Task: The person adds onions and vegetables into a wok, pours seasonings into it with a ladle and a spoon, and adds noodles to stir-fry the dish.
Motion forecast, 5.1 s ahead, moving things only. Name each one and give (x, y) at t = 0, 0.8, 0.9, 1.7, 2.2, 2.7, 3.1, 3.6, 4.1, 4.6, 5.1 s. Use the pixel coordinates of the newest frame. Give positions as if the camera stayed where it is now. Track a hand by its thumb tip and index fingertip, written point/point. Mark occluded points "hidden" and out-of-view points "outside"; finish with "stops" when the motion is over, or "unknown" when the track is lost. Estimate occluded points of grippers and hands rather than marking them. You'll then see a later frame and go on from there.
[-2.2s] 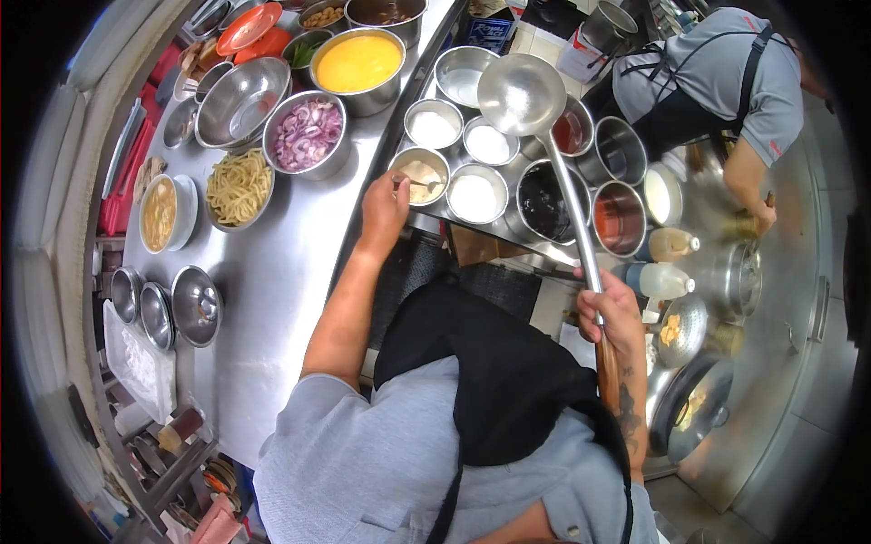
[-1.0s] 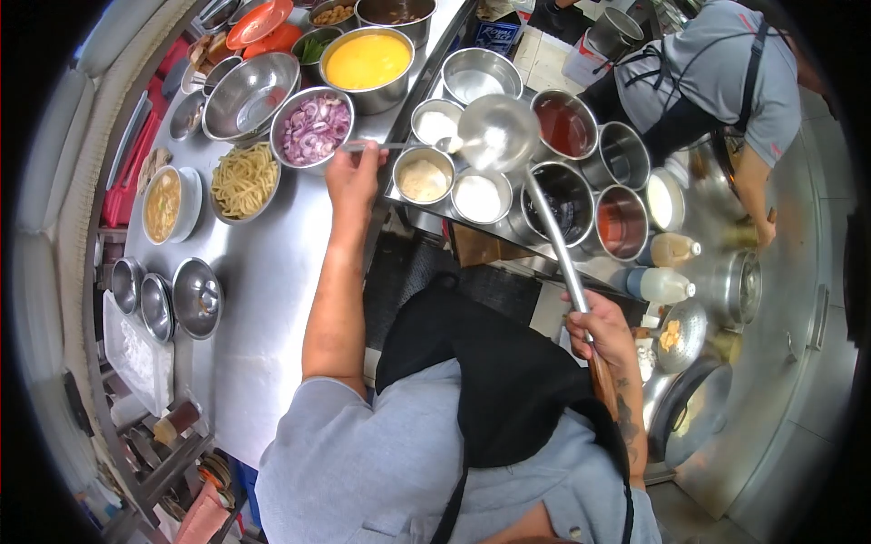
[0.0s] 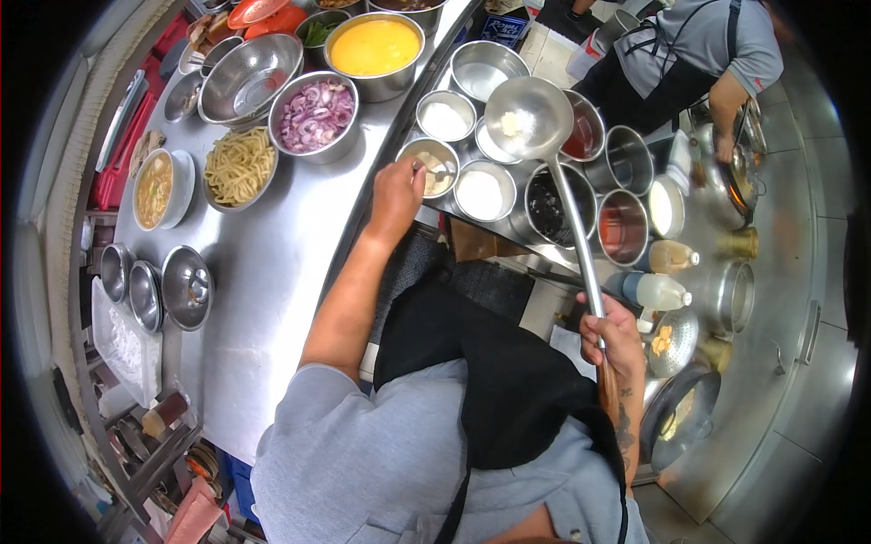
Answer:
long steel ladle with wooden handle: (572, 215) (564, 246) (577, 240) (610, 260) (610, 283) (603, 298) (595, 297) (597, 295) (598, 301) (663, 377) (706, 466)
small metal spoon: (435, 173) (428, 163) (452, 177) (477, 188) (481, 156) (461, 193) (458, 193) (461, 193) (457, 193) (463, 200) (478, 203)
left hand: (423, 170)/(420, 168) (421, 160)/(417, 158) (459, 174)/(455, 171) (478, 185)/(474, 184) (469, 155)/(465, 156) (470, 198)/(461, 196) (450, 188)/(441, 181) (450, 175)/(443, 168) (449, 179)/(442, 171) (547, 258)/(540, 241) (643, 315)/(650, 274)
right hand: (589, 320)/(580, 298) (580, 338)/(571, 319) (588, 336)/(580, 317) (610, 353)/(601, 334) (610, 371)/(602, 352) (597, 363)/(593, 351) (591, 358)/(590, 353) (593, 359)/(587, 351) (594, 370)/(588, 356) (650, 432)/(643, 420) (665, 483)/(677, 483)

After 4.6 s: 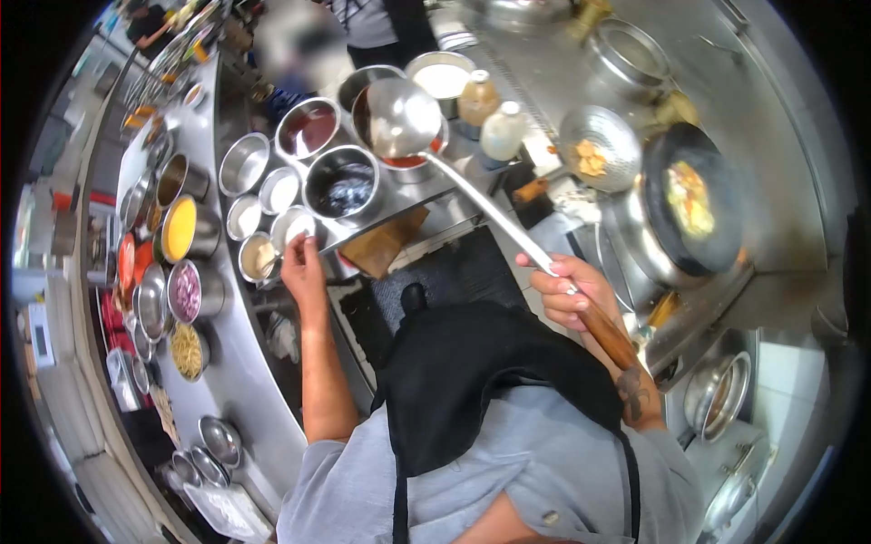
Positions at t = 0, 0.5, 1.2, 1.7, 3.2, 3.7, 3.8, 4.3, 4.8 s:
long steel ladle with wooden handle: (483, 204) (747, 215) (720, 254) (715, 258) (731, 256) (747, 269) (749, 257) (622, 113) (419, 101)
squeeze bottle of pale liquid: (501, 135) (501, 135) (506, 133) (536, 98) (707, 168) (570, 101) (533, 99) (506, 127) (500, 123)
left hand: (310, 240)/(306, 233) (502, 166)/(465, 133) (523, 148)/(500, 119) (557, 120)/(532, 81) (697, 176)/(704, 153) (596, 128)/(565, 88) (559, 125)/(525, 88) (518, 145)/(489, 113) (455, 207)/(434, 173)
right hand: (557, 264)/(525, 262) (717, 282)/(735, 267) (711, 279)/(707, 282) (720, 278)/(712, 268) (711, 292)/(710, 287) (716, 320)/(726, 312) (717, 311)/(726, 303) (647, 201)/(631, 182) (448, 140)/(445, 137)

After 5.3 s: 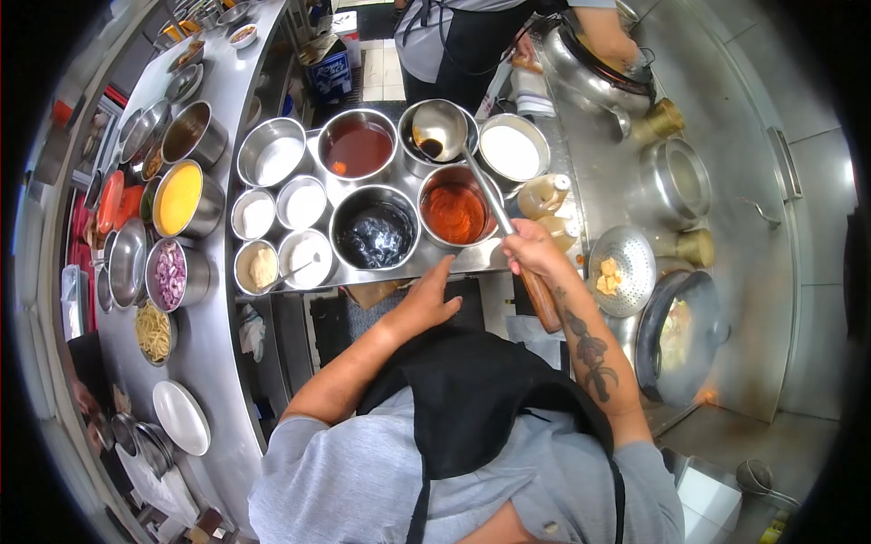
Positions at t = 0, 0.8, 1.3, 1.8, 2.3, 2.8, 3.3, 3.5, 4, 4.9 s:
long steel ladle with wooden handle: (486, 190) (500, 187) (489, 194) (499, 177) (507, 179) (542, 202) (685, 325) (691, 384) (678, 407) (687, 411)
squeeze bottle of dark sauce: (542, 196) (542, 196) (542, 196) (542, 196) (542, 196) (542, 196) (546, 189) (547, 190) (573, 175) (710, 313)
left hand: (460, 300)/(451, 255) (466, 298)/(460, 260) (465, 299)/(463, 266) (466, 293)/(464, 260) (475, 289)/(473, 256) (526, 240)/(515, 204) (560, 210)/(532, 170) (562, 213)/(539, 173) (583, 189)/(570, 149) (704, 319)/(725, 322)
right hand: (503, 242)/(500, 241) (516, 236)/(513, 236) (503, 235)/(499, 237) (518, 234)/(514, 231) (525, 241)/(520, 234) (567, 258)/(550, 245) (678, 377)/(675, 360) (675, 411)/(675, 405) (662, 425)/(662, 424) (666, 445)/(667, 438)

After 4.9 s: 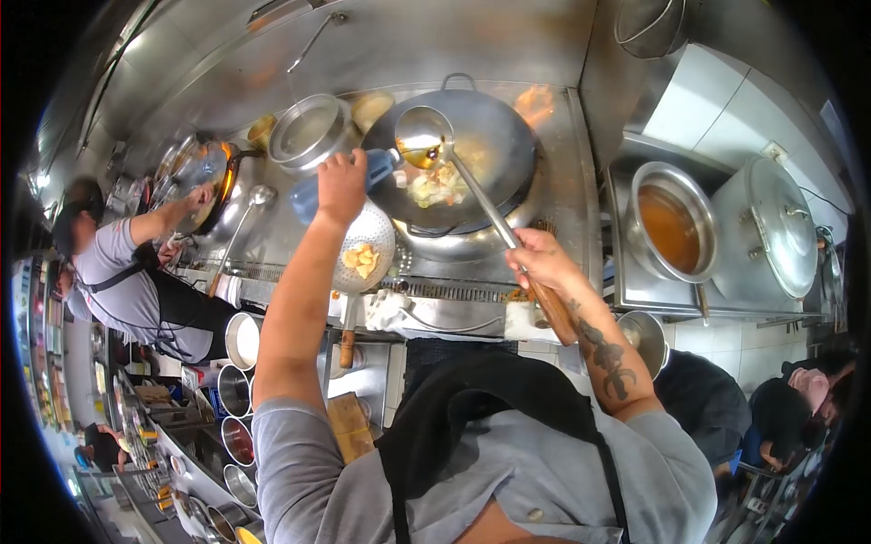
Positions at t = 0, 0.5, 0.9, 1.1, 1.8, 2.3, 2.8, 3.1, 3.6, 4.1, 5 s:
long steel ladle with wooden handle: (482, 199) (500, 187) (495, 198) (497, 189) (473, 220) stops
squeeze bottle of dark sauce: (343, 181) (366, 167) (354, 180) (268, 218) (227, 337) (255, 344) (249, 408) stops
steel noodle bowl: outside outside outside outside outside outside outside outside outside outside (307, 445)
left hand: (353, 186)/(356, 152) (383, 170)/(386, 142) (372, 172)/(348, 157) (285, 211)/(258, 202) (239, 331)/(221, 331) (270, 344)/(244, 346) (308, 465)/(283, 477) outside outside outside (329, 473)/(328, 465)
right hand: (508, 254)/(501, 248) (521, 247)/(518, 245) (506, 248)/(506, 239) (509, 240)/(514, 224) (183, 442)/(188, 450) (183, 474)/(182, 501) (250, 540)/outside outside outside outside (380, 408)/(350, 374)

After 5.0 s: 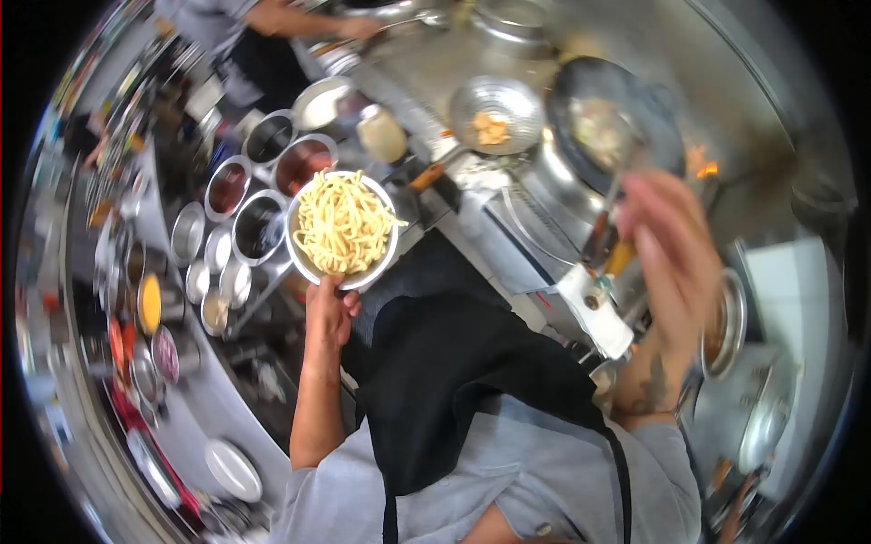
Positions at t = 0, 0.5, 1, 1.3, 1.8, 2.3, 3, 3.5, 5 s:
long steel ladle with wooden handle: (611, 197) (598, 231) (587, 232) (584, 239) (625, 247) (618, 232) (647, 164) (635, 148) (647, 211)
steel noodle bowl: (343, 228) (456, 123) (598, 119) (626, 98) (533, 69) (284, 152) (213, 393) (183, 418) hidden
left hand: (338, 273)/(341, 265) (417, 150)/(425, 156) (573, 114)/(579, 82) (594, 99)/(609, 65) (511, 81)/(517, 61) (281, 187)/(287, 185) (221, 398)/(223, 392) (247, 448)/(247, 447) (435, 176)/(439, 153)
right hand: (646, 235)/(637, 190) (554, 290)/(576, 284) (545, 284)/(549, 273) (548, 287)/(547, 269) (554, 315)/(582, 300) (572, 314)/(595, 295) (622, 218)/(625, 210) (581, 197)/(586, 192) (641, 272)/(654, 258)

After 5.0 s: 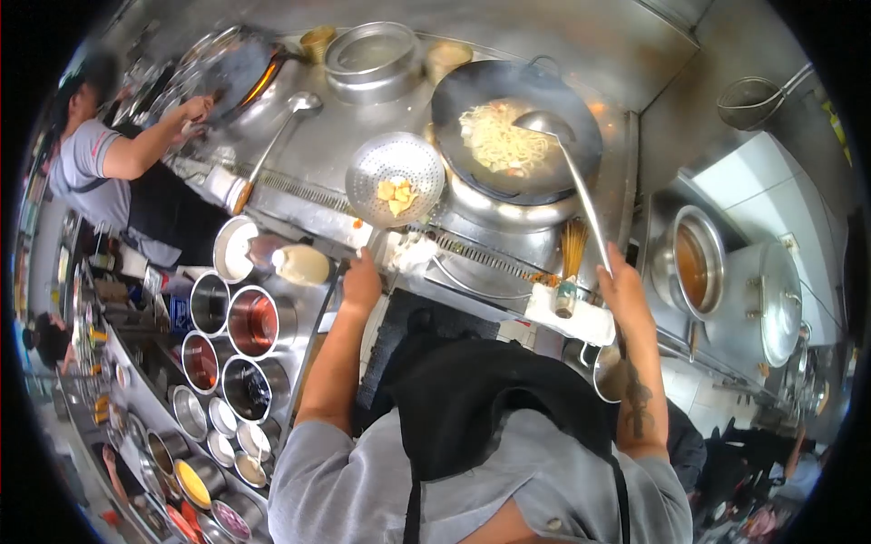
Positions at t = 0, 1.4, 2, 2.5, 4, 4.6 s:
long steel ladle with wooden handle: (581, 193) (536, 182) (554, 191) (554, 219) (551, 171) (557, 197)
crumpled white cloth: (410, 253) (424, 215) (471, 181) (478, 195) (479, 182) (480, 190)
left hand: (369, 272)/(362, 249) (433, 212)/(440, 205) (487, 169)/(495, 176) (494, 190)/(499, 192) (494, 179)/(495, 179) (497, 192)/(502, 189)
right hand: (603, 270)/(609, 248) (561, 242)/(566, 220) (574, 257)/(578, 235) (596, 295)/(593, 273) (568, 214)/(572, 203) (593, 258)/(594, 240)

